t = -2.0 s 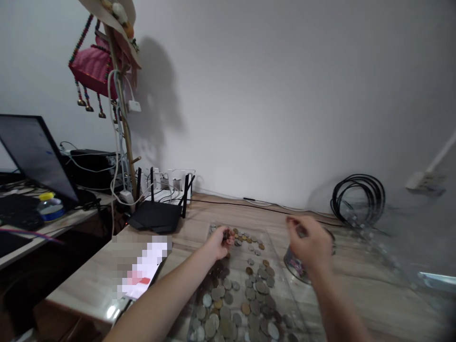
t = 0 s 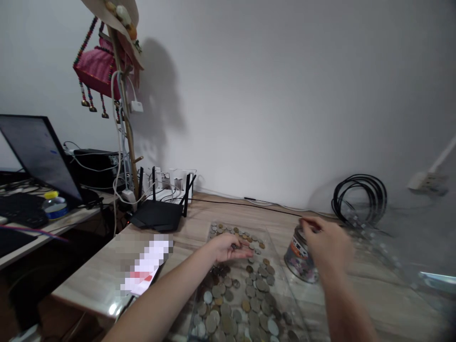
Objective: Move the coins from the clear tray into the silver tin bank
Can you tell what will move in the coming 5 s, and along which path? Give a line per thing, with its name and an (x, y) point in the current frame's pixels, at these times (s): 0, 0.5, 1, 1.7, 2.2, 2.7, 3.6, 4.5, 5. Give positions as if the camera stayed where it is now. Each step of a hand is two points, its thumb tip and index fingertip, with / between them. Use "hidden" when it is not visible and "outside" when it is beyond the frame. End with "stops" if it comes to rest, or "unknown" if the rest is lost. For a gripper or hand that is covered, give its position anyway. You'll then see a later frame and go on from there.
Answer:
left hand: (242, 249)/(249, 247) (245, 245)/(249, 241) (248, 243)/(252, 243) (241, 235)/(246, 241) (241, 249)/(247, 248) (243, 239)/(247, 243) (240, 245)/(246, 244) (238, 230)/(244, 237) (238, 233)/(246, 241)
right hand: (300, 223)/(298, 222) (311, 223)/(312, 223) (252, 240)/(247, 240) (275, 227)/(271, 225) (272, 226)/(269, 227) (315, 225)/(317, 230) (287, 223)/(284, 222) (240, 253)/(233, 250) (312, 223)/(310, 227)

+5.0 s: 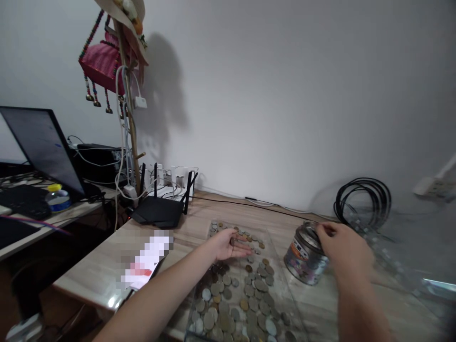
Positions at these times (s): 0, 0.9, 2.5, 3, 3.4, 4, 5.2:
handful of coins: hidden hidden hidden hidden (241, 315) (242, 282) (234, 246)
left hand: (238, 232)/(247, 240) (239, 223)/(254, 236) (232, 305)/(235, 282) (233, 305)/(235, 301) unknown
right hand: (314, 225)/(312, 228) (252, 236)/(250, 241) (260, 331)/(243, 281) (261, 323)/(251, 313) outside/(241, 327) (255, 308)/(259, 310) (241, 242)/(237, 248)

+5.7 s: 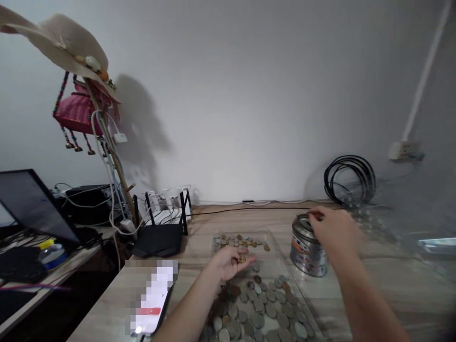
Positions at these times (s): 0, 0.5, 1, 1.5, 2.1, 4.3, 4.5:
handful of coins: (239, 258) (240, 247) (243, 262) (240, 255) (238, 256) hidden hidden
gold coin: hidden hidden (245, 262) (243, 252) (309, 216) hidden hidden
left hand: (242, 259)/(248, 251) (247, 246)/(244, 238) (246, 263)/(247, 248) (246, 248)/(246, 243) (241, 245)/(244, 244) (251, 294)/(250, 265) (254, 334)/(258, 305)
right hand: (307, 214)/(305, 213) (281, 221)/(277, 221) (292, 215)/(288, 213) (295, 215)/(292, 214) (308, 214)/(308, 216) (246, 282)/(239, 263) (260, 335)/(243, 293)

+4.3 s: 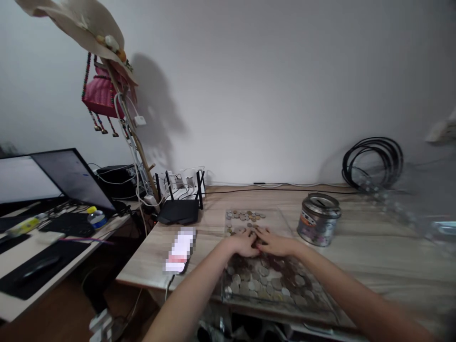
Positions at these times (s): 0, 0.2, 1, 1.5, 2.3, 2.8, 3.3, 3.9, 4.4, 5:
handful of coins: hidden hidden (263, 280) (252, 254) (254, 234) (252, 222) (252, 227) stops
dark coin: hidden hidden hidden hidden hidden (259, 206) (324, 192) hidden hidden hidden
left hand: (261, 254)/(260, 234) (263, 279)/(266, 262) (256, 293)/(265, 297) (257, 260)/(259, 257) (260, 226)/(267, 227) (254, 217)/(257, 218) (261, 218)/(260, 226) (253, 226)/(260, 225) (261, 222)/(257, 224) (255, 227)/(259, 225)
right hand: (256, 246)/(250, 233) (267, 280)/(253, 253) (280, 299)/(269, 291) (285, 300)/(276, 299) (253, 228)/(258, 233) (260, 203)/(256, 208) (321, 191)/(321, 192) (296, 196)/(291, 195) (308, 191)/(306, 188) (287, 193)/(285, 192)

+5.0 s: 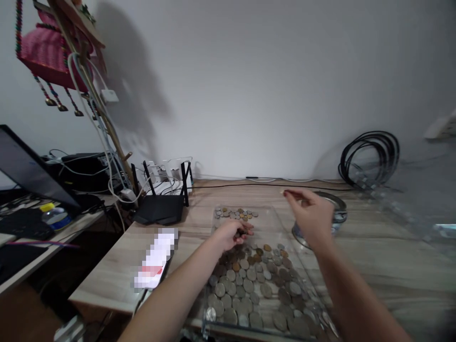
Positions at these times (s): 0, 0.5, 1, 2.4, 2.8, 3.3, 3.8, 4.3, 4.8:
left hand: (247, 229)/(251, 227) (250, 223)/(248, 225) (258, 224)/(257, 232) (251, 224)/(251, 214) (246, 227)/(249, 220) (239, 208)/(256, 224) (232, 211)/(246, 217) (225, 203)/(245, 208) (234, 206)/(248, 212)
right hand: (287, 192)/(283, 190) (325, 194)/(327, 197) (256, 218)/(250, 219) (255, 219)/(247, 220) (334, 203)/(328, 202) (244, 232)/(243, 234) (326, 196)/(329, 198) (243, 234)/(237, 229) (329, 194)/(329, 197)

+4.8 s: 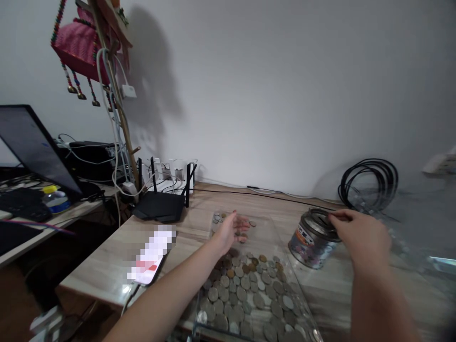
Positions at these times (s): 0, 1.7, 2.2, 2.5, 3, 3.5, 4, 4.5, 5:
handful of coins: hidden hidden hidden hidden hidden hidden (235, 273) (242, 270) (245, 233)
left hand: (235, 212)/(248, 220) (217, 308)/(221, 297) (214, 318)/(219, 312) unknown
right hand: (328, 211)/(328, 214) (235, 315)/(228, 292) (248, 325)/(241, 317) (277, 336)/(255, 314) (288, 341)/(266, 325) (291, 334)/(275, 326) (309, 341)/outside (285, 311)/(280, 314) (267, 214)/(265, 216)

